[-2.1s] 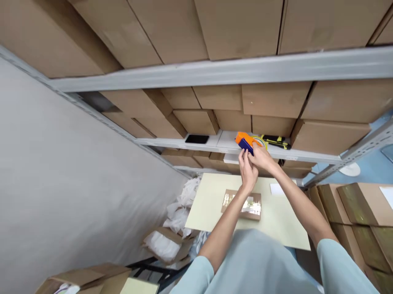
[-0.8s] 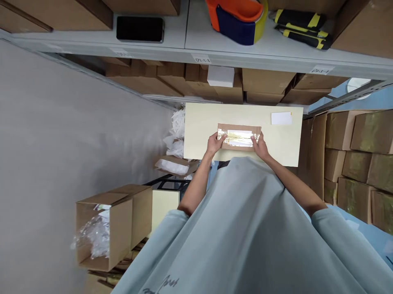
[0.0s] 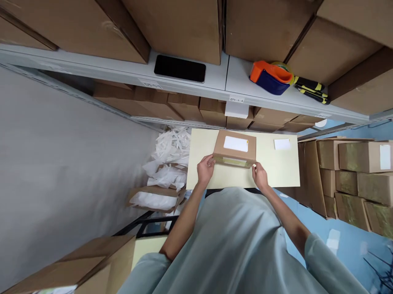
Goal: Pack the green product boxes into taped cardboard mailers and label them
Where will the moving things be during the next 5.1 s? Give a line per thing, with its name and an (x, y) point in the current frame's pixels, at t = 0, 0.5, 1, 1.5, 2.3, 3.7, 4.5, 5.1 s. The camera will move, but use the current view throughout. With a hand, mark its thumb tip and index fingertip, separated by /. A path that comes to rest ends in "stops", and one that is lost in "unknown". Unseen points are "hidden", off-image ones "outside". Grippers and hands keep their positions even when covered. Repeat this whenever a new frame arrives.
orange and blue tape dispenser: (271, 78) (271, 78) (266, 75) (271, 175) (294, 186) (343, 219) (283, 184) (261, 166)
left hand: (214, 160)/(215, 155) (217, 145)/(215, 132) (248, 165)/(249, 156) (269, 196)/(266, 188) (303, 221)/(304, 209) (343, 256)/(376, 268) (257, 197)/(257, 196) (233, 168)/(234, 169)
right hand: (253, 166)/(251, 164) (272, 95)/(281, 78) (266, 92)/(272, 80) (270, 197)/(261, 177) (295, 204)/(295, 193) (329, 207)/(327, 212) (290, 196)/(291, 189) (262, 174)/(263, 167)

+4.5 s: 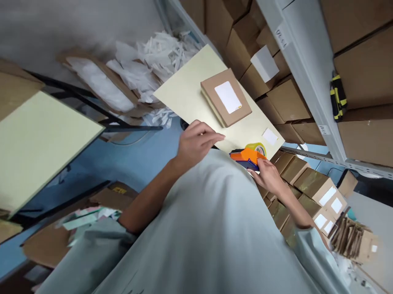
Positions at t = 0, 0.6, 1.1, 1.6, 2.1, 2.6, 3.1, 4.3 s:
orange and blue tape dispenser: (249, 156) (236, 140) (236, 139) (238, 144) (228, 142) (257, 141) (246, 128) (244, 123)
taped brown cardboard mailer: (226, 98) (226, 98) (226, 98) (226, 95) (225, 103) (224, 103) (223, 100) (208, 108)
left hand: (223, 135)/(224, 137) (214, 117)/(213, 120) (218, 112)/(218, 115) (233, 112)/(226, 113) (225, 118)/(216, 107) (221, 119)/(216, 109) (213, 117)/(212, 107) (201, 92)/(199, 96)
right hand: (247, 169)/(252, 166) (233, 148)/(238, 144) (232, 146)/(236, 146) (232, 150)/(234, 150) (227, 150)/(224, 147) (252, 146)/(252, 148) (243, 136)/(242, 131) (244, 130)/(242, 131)

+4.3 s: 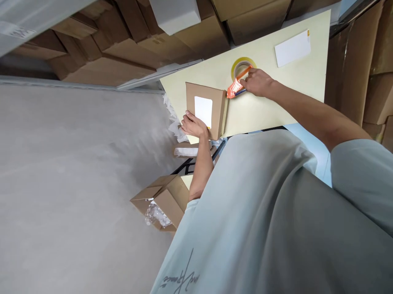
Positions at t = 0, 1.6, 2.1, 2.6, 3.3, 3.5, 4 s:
orange and blue tape dispenser: (241, 78) (259, 104) (270, 87) (264, 92) (256, 98) (262, 80) outside
taped brown cardboard mailer: (206, 110) (212, 120) (218, 126) (219, 127) (219, 128) (220, 129) (214, 141)
left hand: (186, 113)/(192, 114) (238, 114)/(230, 98) (244, 121)/(235, 103) (245, 128)/(240, 110) (248, 119)/(240, 106) (247, 120)/(240, 107) (233, 33)/outside
right hand: (250, 84)/(250, 86) (265, 106)/(259, 108) (271, 79)/(274, 92) (265, 86)/(268, 93) (250, 106)/(255, 103) (249, 90)/(255, 90) outside

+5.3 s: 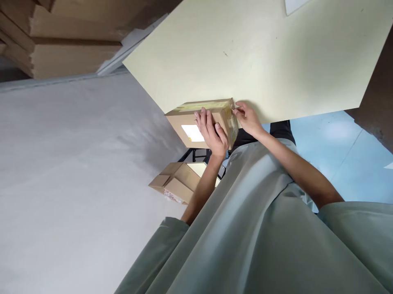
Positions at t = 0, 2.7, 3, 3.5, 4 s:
taped brown cardboard mailer: (203, 123) (183, 114) (187, 112) (195, 75) (222, 72)
left hand: (216, 123)/(207, 108) (166, 114)/(174, 107) (167, 114)/(178, 110) (192, 115)/(182, 101) (218, 112)/(206, 100)
right hand: (230, 109)/(230, 106) (186, 124)/(205, 99) (194, 117)/(213, 93) (231, 111)/(237, 74) (261, 97)/(266, 60)

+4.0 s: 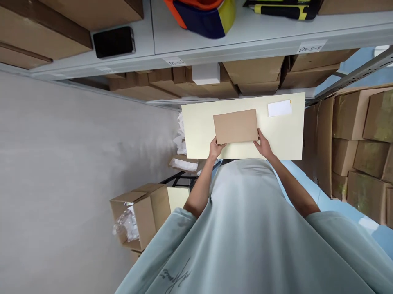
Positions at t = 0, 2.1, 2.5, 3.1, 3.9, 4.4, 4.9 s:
white label with yellow corner mark: (279, 109) (279, 109) (279, 109) (279, 109) (279, 109) (284, 108) (296, 106)
left hand: (227, 144)/(222, 137) (220, 126)/(219, 129) (271, 118)/(268, 110) unknown
right hand: (253, 141)/(257, 127) (250, 124)/(252, 123) (288, 109)/(290, 109) (287, 108)/(286, 108) (282, 106)/(281, 107) (293, 99)/(289, 105) (307, 97)/(303, 100)

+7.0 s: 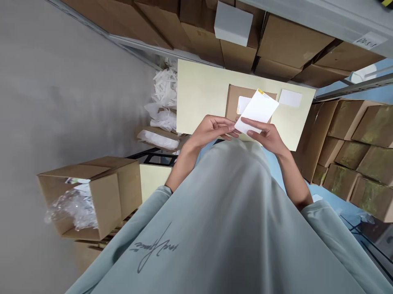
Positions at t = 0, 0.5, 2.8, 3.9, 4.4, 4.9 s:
white label with yellow corner mark: (257, 114) (232, 111) (228, 109) (253, 117) (243, 122) (246, 114)
left hand: (239, 128)/(236, 129) (209, 126)/(209, 124) (199, 95)/(198, 99) (245, 119)/(236, 113) (231, 110)/(230, 113) (234, 111)/(229, 116)
right hand: (245, 133)/(238, 119) (213, 133)/(210, 116) (222, 113)/(228, 121) (267, 115)/(268, 120) (257, 132)/(257, 136) (258, 122)/(261, 127)

